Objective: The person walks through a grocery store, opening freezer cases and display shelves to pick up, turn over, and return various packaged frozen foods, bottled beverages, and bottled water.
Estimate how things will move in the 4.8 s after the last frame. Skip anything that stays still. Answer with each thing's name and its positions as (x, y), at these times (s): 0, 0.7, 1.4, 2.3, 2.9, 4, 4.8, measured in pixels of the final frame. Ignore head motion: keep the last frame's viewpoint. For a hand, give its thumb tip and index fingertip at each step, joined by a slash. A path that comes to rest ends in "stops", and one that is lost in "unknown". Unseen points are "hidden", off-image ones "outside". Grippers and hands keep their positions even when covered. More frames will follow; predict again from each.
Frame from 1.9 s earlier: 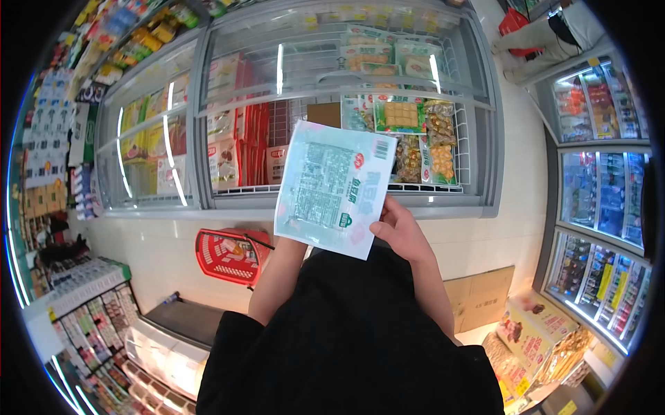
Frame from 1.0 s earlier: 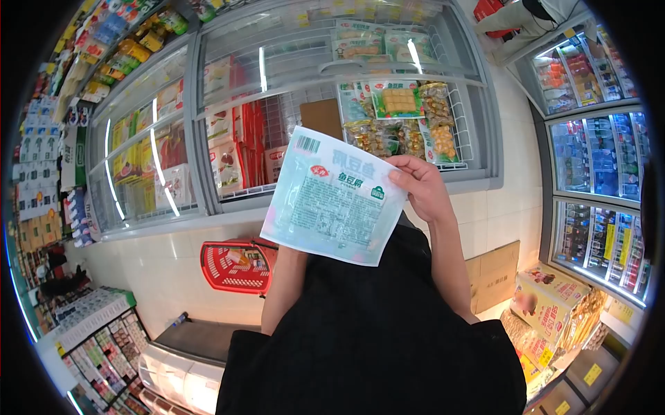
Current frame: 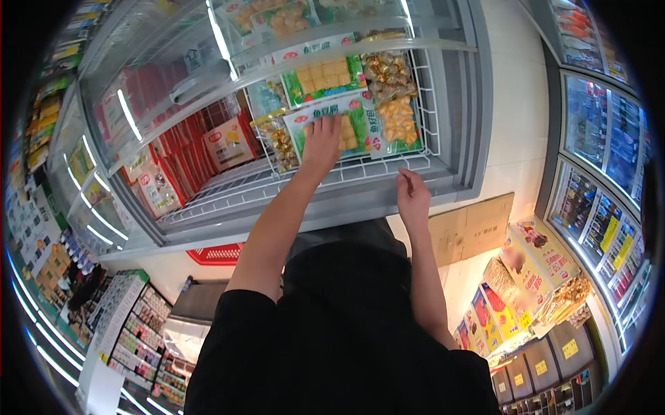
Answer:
green and white fish tofu packet: (321, 73) (322, 70) (252, 248) (246, 294) (251, 295) (251, 305) (287, 199)
left hand: (335, 150)/(338, 117) (294, 78)/(288, 79) (208, 266)/(215, 248) (221, 328)/(214, 305) (225, 329)/(218, 302) (222, 307)/(243, 287) (255, 213)/(262, 203)
right hand: (401, 179)/(401, 172) (401, 174)/(400, 167) (284, 261)/(279, 235) (265, 317)/(261, 292) (267, 320)/(264, 296) (259, 343)/(253, 344) (326, 203)/(323, 195)

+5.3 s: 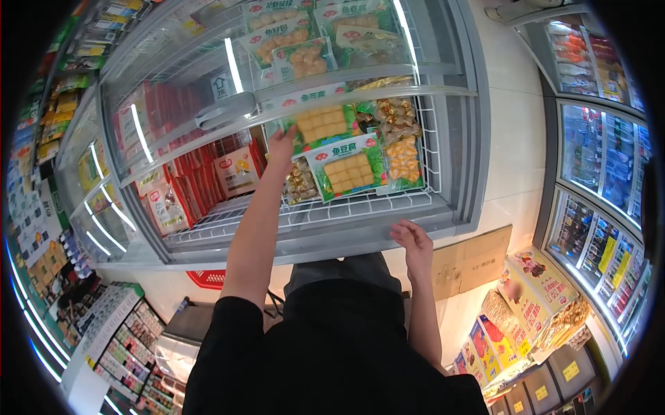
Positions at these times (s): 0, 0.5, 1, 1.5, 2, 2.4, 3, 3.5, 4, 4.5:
sliding glass freezer lid: (275, 57) (259, 64) (263, 135) (257, 166) (275, 160) stops
red shopping basket with black handle: (208, 278) (208, 278) (208, 278) (208, 278) (208, 278) (208, 278) (220, 284) (237, 287) (253, 292) (314, 300)
left hand: (293, 127)/(293, 124) (218, 127)/(209, 111) (241, 195)/(237, 188) (267, 265)/(261, 255) (255, 298)/(260, 300) (262, 295)/(256, 290) (282, 306)/(274, 304) (276, 323)/(273, 322) (290, 329)/(288, 329) (367, 332)/(363, 331)
right hand: (403, 230)/(400, 222) (353, 196)/(349, 189) (285, 237)/(286, 215) (278, 269)/(272, 250) (383, 297)/(389, 287) (392, 328)/(393, 326) (434, 330)/(434, 326) (422, 339)/(420, 334) (424, 345)/(421, 342) (462, 328)/(458, 330)

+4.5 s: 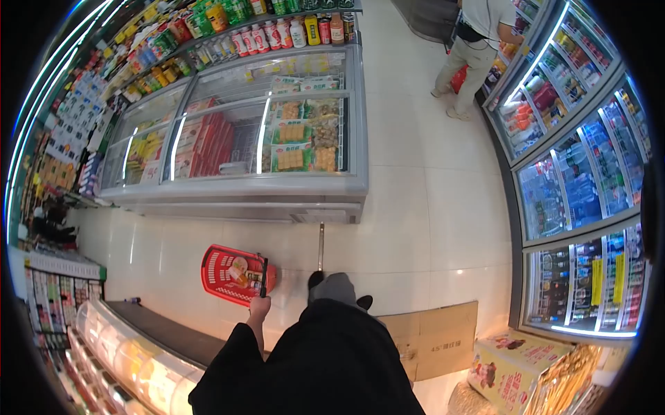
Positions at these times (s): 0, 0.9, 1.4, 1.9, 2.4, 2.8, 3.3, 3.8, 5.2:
red shopping basket with black handle: (238, 275) (278, 268) (332, 256) (412, 205) (414, 168) (414, 153) (409, 106) (410, 99) (413, 12)
left hand: (267, 298)/(265, 303) (322, 274)/(320, 281) (404, 263)/(398, 273) (440, 181)/(443, 184) (402, 139)/(407, 139) (407, 132)/(412, 131) (408, 90)/(413, 91) (413, 90)/(416, 91) (388, 17)/(385, 21)
right hand: (398, 375)/(393, 377) (477, 260)/(473, 262) (490, 190)/(487, 193) (494, 155)/(493, 158) (465, 111)/(465, 114) (438, 93)/(438, 95) (404, 57)/(405, 60) (399, 49)/(397, 53) outside

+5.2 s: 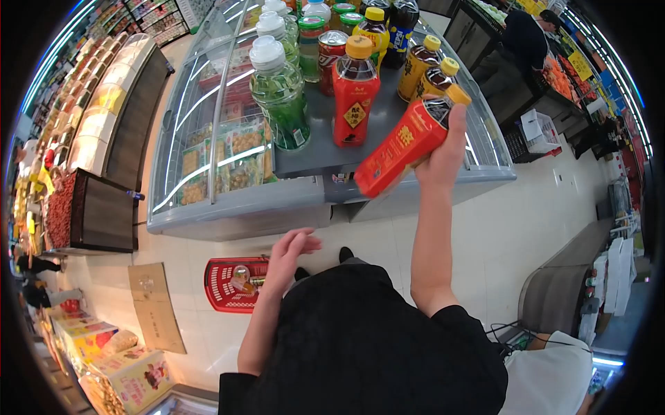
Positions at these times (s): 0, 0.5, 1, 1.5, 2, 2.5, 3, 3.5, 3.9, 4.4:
red plum drink bottle with orange cap: (408, 143) (379, 193) (410, 172) (397, 97) stops
green drink bottle with white cap: (279, 95) (279, 95) (279, 95) (279, 95) (279, 95) (279, 95) (276, 153) (270, 140) (268, 94) (278, 95)
left hand: (301, 235)/(311, 230) (357, 232)/(327, 204) (359, 197)/(379, 195) (374, 127)/(339, 92) (375, 127)/(337, 91) (287, 104)/(242, 89) (232, 136)/(289, 110) (272, 145)/(272, 128) (287, 105)/(273, 80) (294, 112)/(276, 84)
right hand: (459, 107)/(431, 100) (458, 152)/(405, 130) (490, 167)/(417, 130) (404, 78)/(402, 69) (403, 77)/(401, 68) (429, 144)/(425, 133) (324, 230)/(304, 194) (284, 222)/(309, 169) (279, 168)/(310, 123) (285, 149)/(311, 116)

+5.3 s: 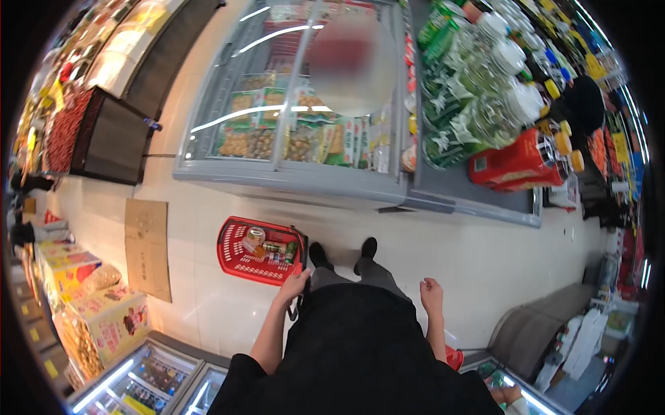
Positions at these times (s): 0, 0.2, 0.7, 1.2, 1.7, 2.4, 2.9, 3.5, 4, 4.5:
red shopping basket with black handle: (261, 250) (272, 252) (328, 268) (377, 265) (397, 250) (458, 254) (544, 253) stops
yellow lemon tea bottle: (550, 170) (550, 170) (550, 170) (550, 170) (550, 170) (550, 170) (550, 170) (575, 205) (562, 198) (567, 209)
left hand: (308, 267)/(308, 283) (297, 266)/(298, 283) (345, 282)/(345, 297) (395, 266)/(396, 279) (418, 251)/(422, 263) (479, 252)/(478, 262) (546, 218)/(540, 219) (584, 203)/(576, 195) (564, 200)/(555, 186) (580, 223)/(563, 190)
right hand: (422, 281)/(425, 277) (429, 284)/(432, 281) (469, 278)/(469, 275) (491, 282)/(490, 281) (516, 259)/(514, 258) (536, 233)/(534, 231) (547, 208)/(545, 203) (563, 217)/(556, 201) (574, 202)/(557, 202) (556, 215)/(573, 199)

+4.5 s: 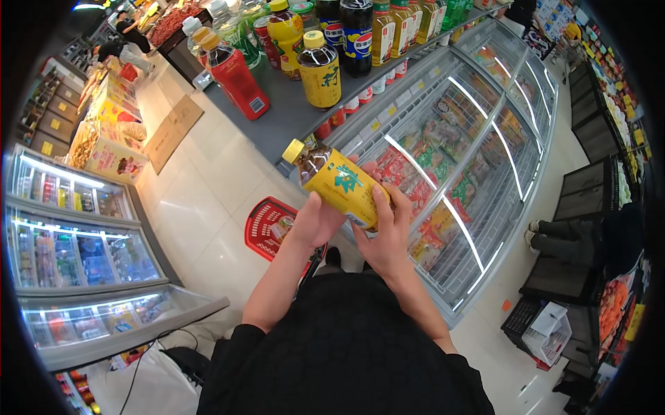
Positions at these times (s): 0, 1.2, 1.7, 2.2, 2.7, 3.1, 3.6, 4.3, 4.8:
red shopping basket with black handle: (275, 228) (275, 228) (275, 228) (278, 224) (308, 251) (333, 297) (363, 312) (379, 305) (429, 345)
yellow lemon tea bottle: (339, 185) (289, 90) (290, 92) (290, 92) (290, 92) (290, 92) (290, 92) (290, 92) hidden
left hand: (314, 195)/(356, 157) (314, 104)/(285, 92) (286, 153)/(266, 138) (323, 256)/(318, 264) (312, 255)/(307, 271) (345, 312)/(334, 325) (385, 333)/(378, 342) (401, 356)/(389, 363) (466, 360)/(460, 370)
right hand: (357, 219)/(378, 186) (427, 245)/(425, 233) (425, 243)/(422, 236) (414, 272)/(412, 269) (430, 335)/(427, 330) (439, 397)/(435, 393) (456, 391)/(452, 387) (497, 354)/(493, 354) (534, 317)/(531, 320)

